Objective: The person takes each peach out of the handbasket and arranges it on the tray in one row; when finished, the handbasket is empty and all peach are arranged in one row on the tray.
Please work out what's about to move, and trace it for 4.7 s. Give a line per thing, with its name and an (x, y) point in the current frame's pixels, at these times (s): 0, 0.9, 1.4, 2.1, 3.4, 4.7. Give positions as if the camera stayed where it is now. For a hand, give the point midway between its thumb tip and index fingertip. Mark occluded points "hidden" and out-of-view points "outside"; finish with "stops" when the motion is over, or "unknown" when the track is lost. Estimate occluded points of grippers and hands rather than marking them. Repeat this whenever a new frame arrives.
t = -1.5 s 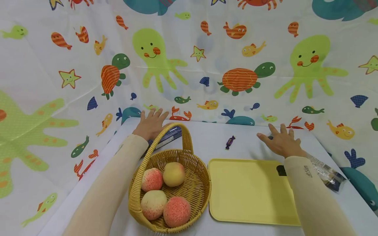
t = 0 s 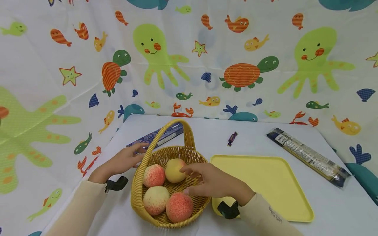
pink speckled peach: (179, 207) (178, 207) (184, 194) (214, 165) (225, 166) (221, 169)
left hand: (144, 150) (146, 162) (146, 163) (145, 159) stops
right hand: (178, 182) (169, 208) (176, 195) (207, 163) (219, 162) (216, 165)

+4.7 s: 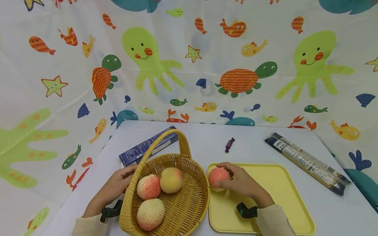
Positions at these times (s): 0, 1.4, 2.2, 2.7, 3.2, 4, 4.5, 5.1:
right hand: (213, 175) (211, 177) (211, 177) (210, 177) (211, 176) (212, 175) (212, 167) (175, 171)

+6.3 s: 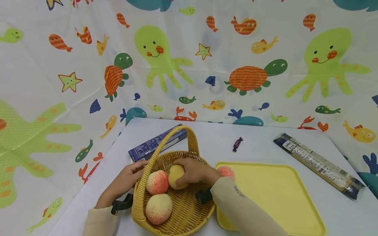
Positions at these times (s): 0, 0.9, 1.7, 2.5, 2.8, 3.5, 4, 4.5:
yellow peach with red blush: (178, 176) (187, 175) (210, 170) (240, 171) (247, 171) (249, 174) (249, 176) (247, 177)
right hand: (170, 176) (178, 174) (201, 168) (232, 167) (239, 167) (242, 171) (241, 174) (238, 176)

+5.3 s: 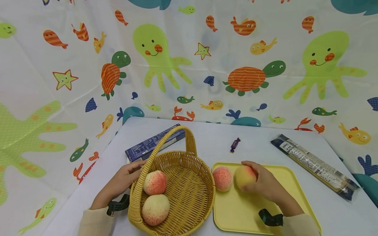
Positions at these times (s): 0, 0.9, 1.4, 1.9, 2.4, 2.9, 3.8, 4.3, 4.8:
right hand: (239, 176) (237, 175) (236, 175) (237, 175) (237, 175) (236, 176) (237, 175) (238, 171) (237, 168)

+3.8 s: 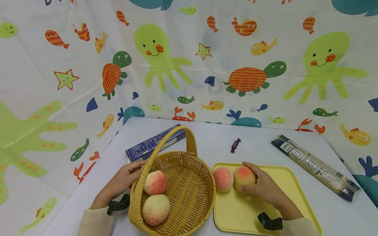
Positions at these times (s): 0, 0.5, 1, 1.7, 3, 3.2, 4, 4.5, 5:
right hand: (237, 175) (239, 171) (238, 168) (211, 165) (150, 166) (149, 166) (142, 178) (143, 182) (146, 180)

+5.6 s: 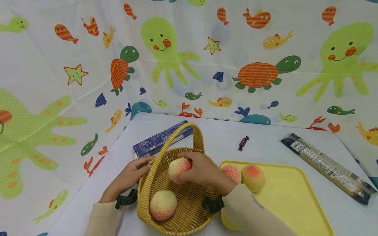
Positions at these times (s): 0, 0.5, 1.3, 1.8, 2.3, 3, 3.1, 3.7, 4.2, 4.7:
red and cream peach: (180, 170) (204, 172) (245, 176) (266, 176) (277, 177) (282, 180) (282, 181) (280, 182) stops
right hand: (172, 167) (196, 169) (239, 171) (261, 170) (271, 171) (277, 176) (277, 176) (275, 178) stops

